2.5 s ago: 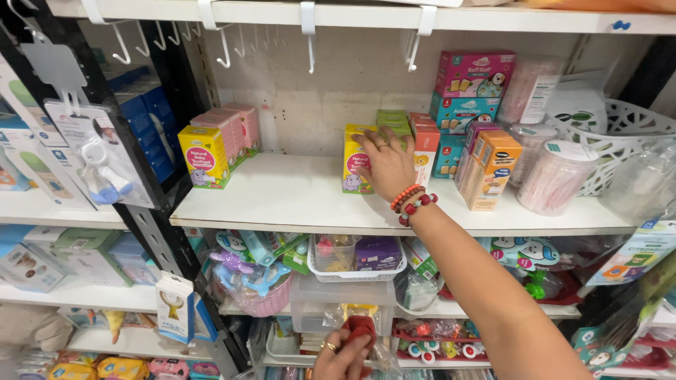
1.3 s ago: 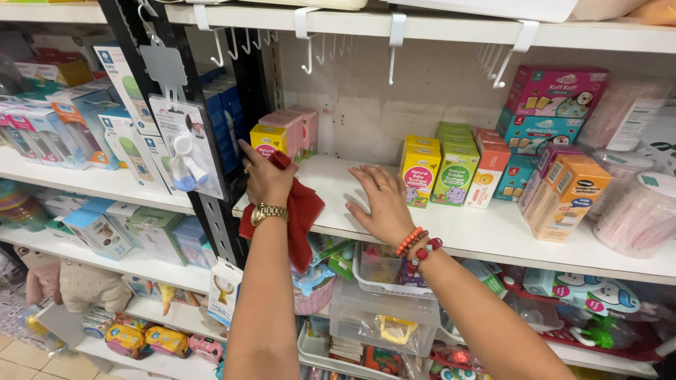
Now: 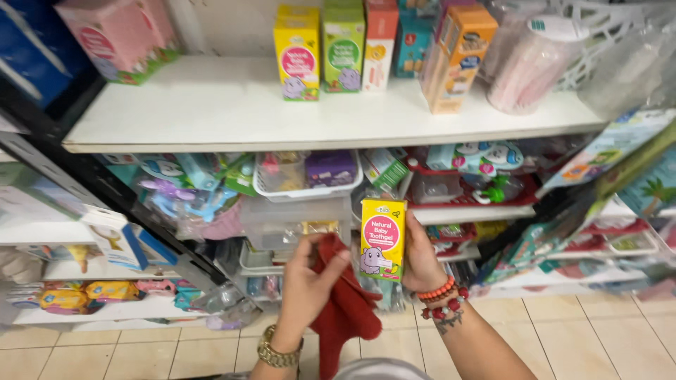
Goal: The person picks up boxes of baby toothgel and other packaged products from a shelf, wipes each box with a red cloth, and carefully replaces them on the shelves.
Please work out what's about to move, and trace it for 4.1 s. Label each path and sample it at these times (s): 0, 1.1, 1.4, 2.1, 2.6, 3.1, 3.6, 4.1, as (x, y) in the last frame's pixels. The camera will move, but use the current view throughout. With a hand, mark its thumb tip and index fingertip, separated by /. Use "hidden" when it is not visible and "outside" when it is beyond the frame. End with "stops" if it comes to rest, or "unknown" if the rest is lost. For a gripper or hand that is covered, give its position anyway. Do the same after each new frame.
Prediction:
yellow baby toothgel box: (382, 239) (380, 280) (381, 266) (382, 264) (384, 270) (387, 265) (386, 262) (385, 270)
red cloth: (342, 301) (347, 251) (353, 291) (340, 294) (330, 250) (370, 274) (332, 314) (332, 263)
left hand: (348, 254)/(333, 236) (374, 252)/(392, 246) (388, 295)/(402, 295) (368, 304)/(384, 297) (363, 237)/(375, 226) (373, 288)/(390, 280) (346, 282)/(361, 269) (362, 262)/(374, 244)
right hand: (407, 212)/(382, 196) (393, 246)/(364, 251) (399, 240)/(367, 242) (404, 239)/(375, 240) (397, 243)/(383, 234) (406, 236)/(394, 226) (413, 235)/(380, 237) (405, 234)/(376, 239)

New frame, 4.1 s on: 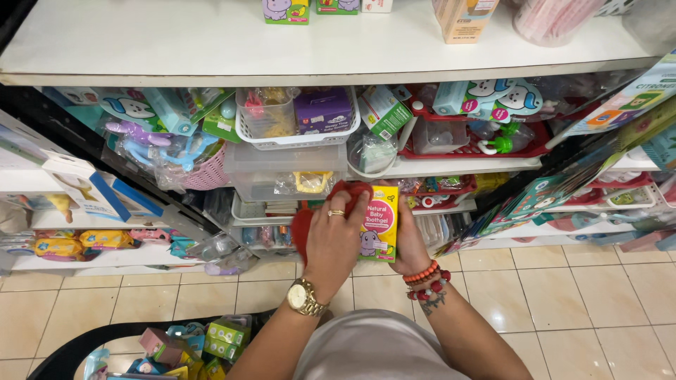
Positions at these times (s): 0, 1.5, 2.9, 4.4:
yellow baby toothgel box: (377, 223) (379, 216) (385, 219) (382, 210)
red cloth: (322, 214) (354, 239) (349, 238) (335, 232)
left hand: (354, 214)/(367, 196) (366, 256)/(383, 250) (373, 250)/(386, 239) (352, 203)/(351, 173)
right hand: (401, 186)/(369, 191) (398, 191)/(384, 176) (398, 190)/(375, 180) (394, 192)/(388, 182)

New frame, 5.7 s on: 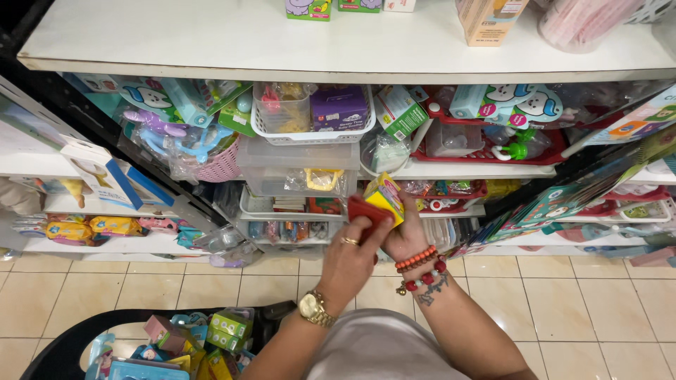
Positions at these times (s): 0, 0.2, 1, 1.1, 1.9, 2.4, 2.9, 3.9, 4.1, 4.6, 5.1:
yellow baby toothgel box: (384, 201) (387, 203) (385, 204) (386, 203) (387, 209) (389, 211) (391, 213) (381, 215) (383, 218) (390, 211) (386, 211)
red cloth: (364, 214) (361, 218) (359, 220) (367, 224) (337, 210) (356, 210) (369, 214) (373, 237) (363, 185) (383, 249) (378, 249)
left hand: (373, 237)/(389, 221) (368, 233)/(387, 219) (374, 236)/(391, 220) (377, 242)/(396, 228) (351, 225)/(365, 207) (364, 220)/(381, 202) (380, 228)/(393, 212) (373, 229)/(398, 219) (372, 201)/(396, 188) (370, 271)/(402, 257) (371, 258)/(400, 241)
right hand: (395, 186)/(370, 192) (396, 190)/(373, 197) (393, 192)/(374, 200) (392, 189)/(370, 198) (398, 193)/(379, 198) (397, 196)/(379, 200) (395, 195)/(377, 200) (394, 191)/(370, 198) (394, 190)/(371, 195) (415, 188)/(377, 192) (400, 195)/(375, 193)

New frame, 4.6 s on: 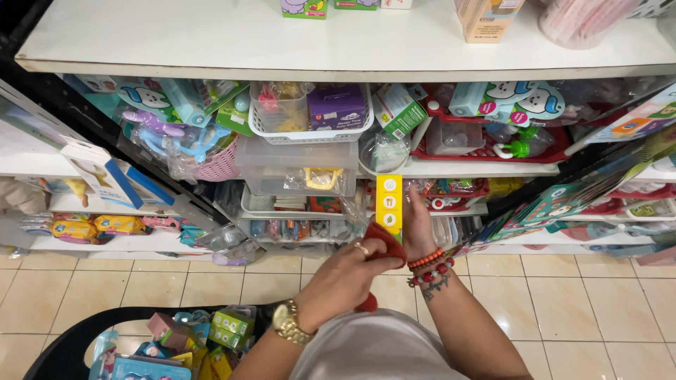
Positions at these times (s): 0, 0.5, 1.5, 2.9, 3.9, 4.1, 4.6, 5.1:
yellow baby toothgel box: (389, 212) (384, 212) (386, 220) (382, 228) (395, 217) (398, 217) (384, 216) (383, 222)
red cloth: (380, 251) (376, 251) (352, 245) (363, 200) (359, 227) (369, 253) (362, 248) (354, 207)
left hand: (367, 273)/(399, 259) (368, 260)/(397, 243) (354, 247)/(379, 233) (373, 218)/(392, 204) (359, 248)/(384, 229) (356, 272)/(390, 256) (351, 274)/(384, 244) (359, 221)/(382, 197)
right hand: (413, 189)/(376, 193) (398, 196)/(373, 194) (405, 198)/(378, 188) (400, 197)/(368, 198) (411, 190)/(383, 180) (416, 187)/(388, 176) (403, 196)/(401, 174) (408, 194)/(393, 177)

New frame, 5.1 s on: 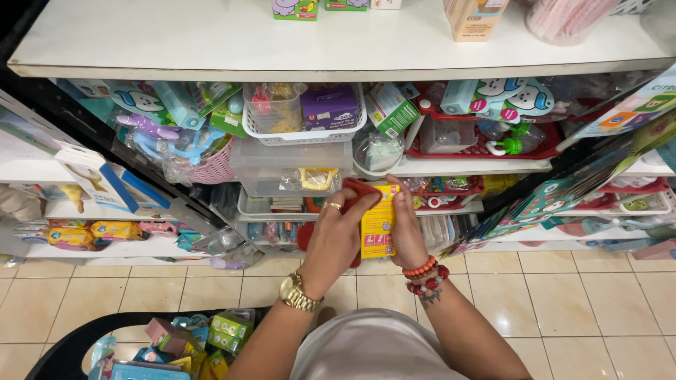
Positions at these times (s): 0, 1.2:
yellow baby toothgel box: (378, 221) (382, 204)
red cloth: (349, 207) (338, 239)
left hand: (354, 220)/(376, 197) (333, 262)/(357, 226)

